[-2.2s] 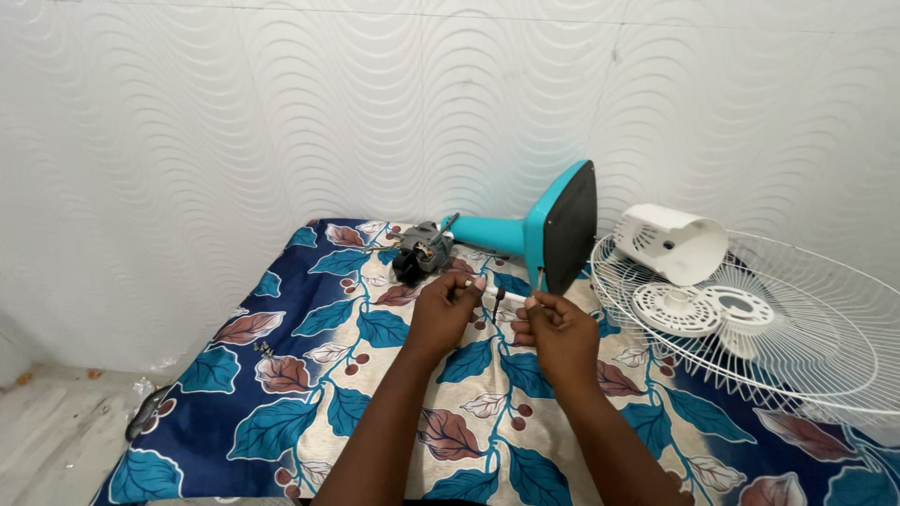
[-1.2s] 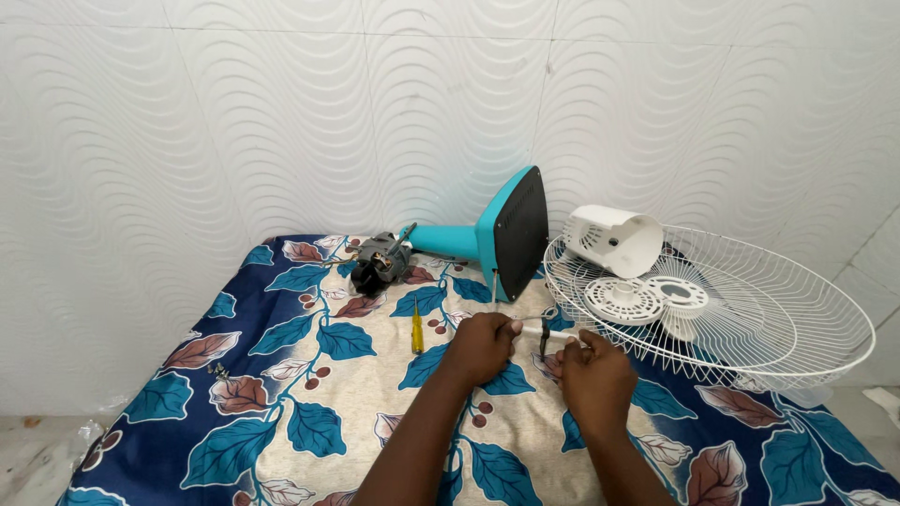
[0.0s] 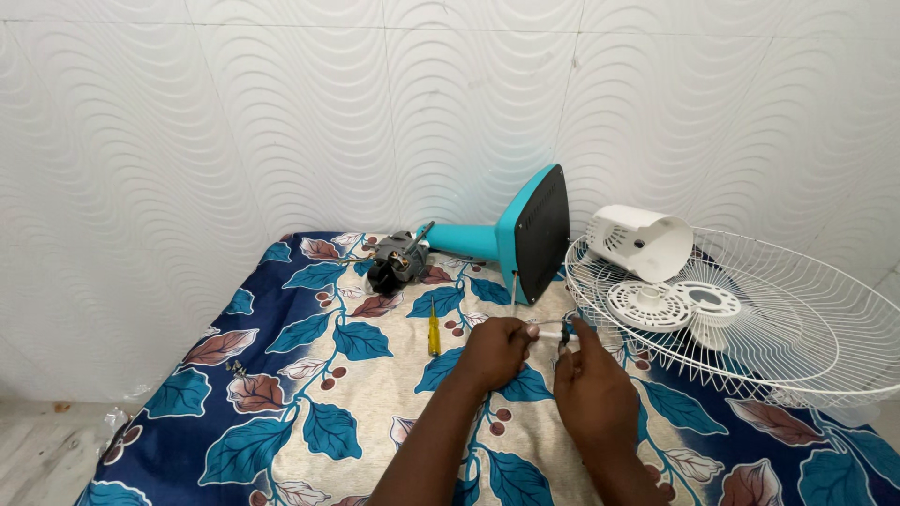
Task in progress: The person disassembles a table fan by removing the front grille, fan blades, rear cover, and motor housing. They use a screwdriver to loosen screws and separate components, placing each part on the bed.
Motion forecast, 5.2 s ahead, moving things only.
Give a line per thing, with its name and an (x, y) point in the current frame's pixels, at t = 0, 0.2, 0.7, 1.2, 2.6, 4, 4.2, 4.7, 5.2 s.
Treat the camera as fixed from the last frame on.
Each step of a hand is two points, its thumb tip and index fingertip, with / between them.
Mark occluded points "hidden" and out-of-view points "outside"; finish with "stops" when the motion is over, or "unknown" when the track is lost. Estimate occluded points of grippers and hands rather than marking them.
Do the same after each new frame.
white plastic rod with black crosspiece: (564, 333) (562, 339) (542, 342) stops
yellow screwdriver: (433, 330) (433, 330) (433, 330) (421, 324) (416, 284) (438, 275) (436, 272) (428, 282) (427, 280)
gray fan motor with black gearbox: (398, 260) (398, 260) (398, 260) (398, 260) (399, 258) (395, 264) (390, 267) (377, 283) (372, 275)
left hand: (537, 327)/(532, 345) (535, 325)/(532, 332) (432, 283)/(433, 286) (347, 276)/(343, 273) (377, 277)/(372, 279) (353, 273)/(351, 276) (346, 262)/(345, 260) (339, 264)/(339, 254) (385, 273)/(355, 261)
right hand: (563, 355)/(577, 321) (556, 354)/(569, 321) (485, 337)/(492, 316) (403, 333)/(424, 317) (394, 285)/(407, 278) (417, 268)/(424, 272) (416, 265)/(420, 272) (408, 274)/(405, 285) (406, 279)/(406, 267)

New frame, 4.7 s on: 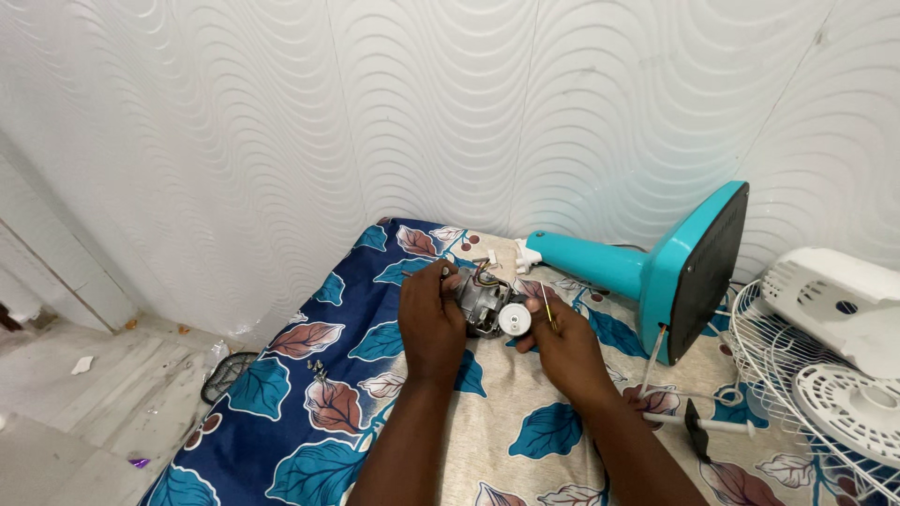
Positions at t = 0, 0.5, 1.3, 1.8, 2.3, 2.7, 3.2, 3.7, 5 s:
yellow screwdriver: (548, 312) (547, 308) (539, 307) (534, 319) (528, 320) (537, 323) (537, 323) (534, 322) (527, 325)
gray fan motor with black gearbox: (487, 304) (482, 293) (483, 291) (481, 291) (475, 290) (468, 289) stops
left hand: (450, 280)/(452, 268) (506, 304)/(471, 283) (491, 324)/(477, 289) (487, 332)/(470, 295) (476, 328)/(469, 279) (478, 325)/(455, 260) (472, 322)/(457, 260) (471, 327)/(457, 261) (481, 317)/(457, 317)
right hand: (529, 302)/(518, 309) (524, 307)/(523, 288) (527, 316)/(525, 289) (527, 333)/(541, 317) (524, 331)/(532, 323) (528, 329)/(537, 313) (528, 325)/(536, 313) (525, 324)/(535, 312) (522, 328)/(524, 314)

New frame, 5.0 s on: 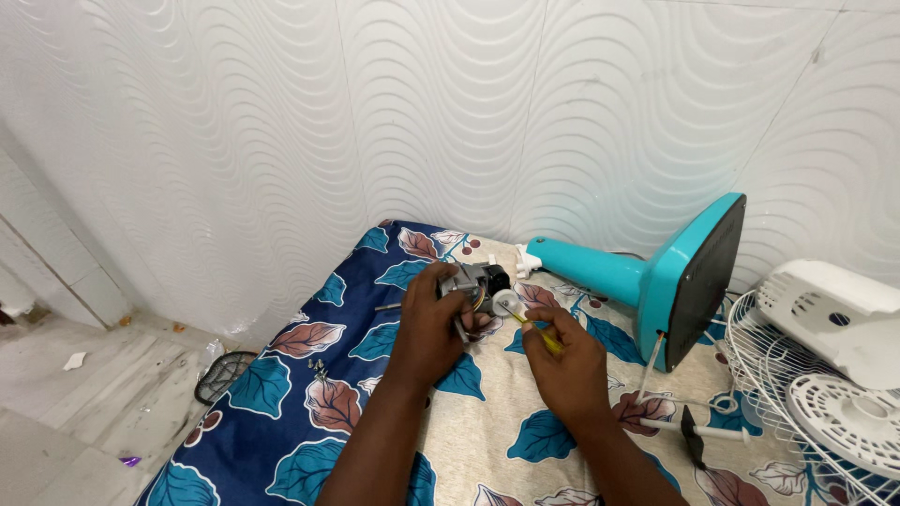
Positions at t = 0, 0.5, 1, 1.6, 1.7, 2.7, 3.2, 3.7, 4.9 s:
left hand: (486, 319)/(463, 318) (477, 297)/(459, 291) (473, 294)/(445, 264) (476, 293)/(426, 255) (477, 293)/(428, 257) (478, 296)/(436, 265) stops
right hand: (526, 330)/(528, 317) (528, 327)/(531, 316) (530, 327)/(535, 320) (534, 328)/(540, 323) (534, 328)/(539, 321) (536, 326)/(537, 325) (526, 326)/(539, 355) (520, 332)/(536, 337) (527, 327)/(540, 341)

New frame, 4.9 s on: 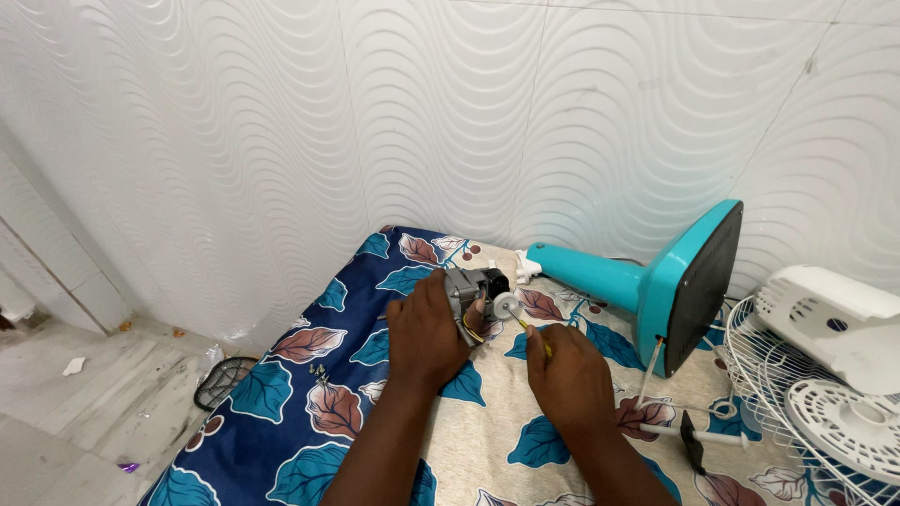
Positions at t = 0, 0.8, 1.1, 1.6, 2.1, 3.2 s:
right hand: (528, 332)/(541, 347) (530, 332)/(535, 327) (521, 342)/(527, 314) (529, 343)/(531, 303) stops

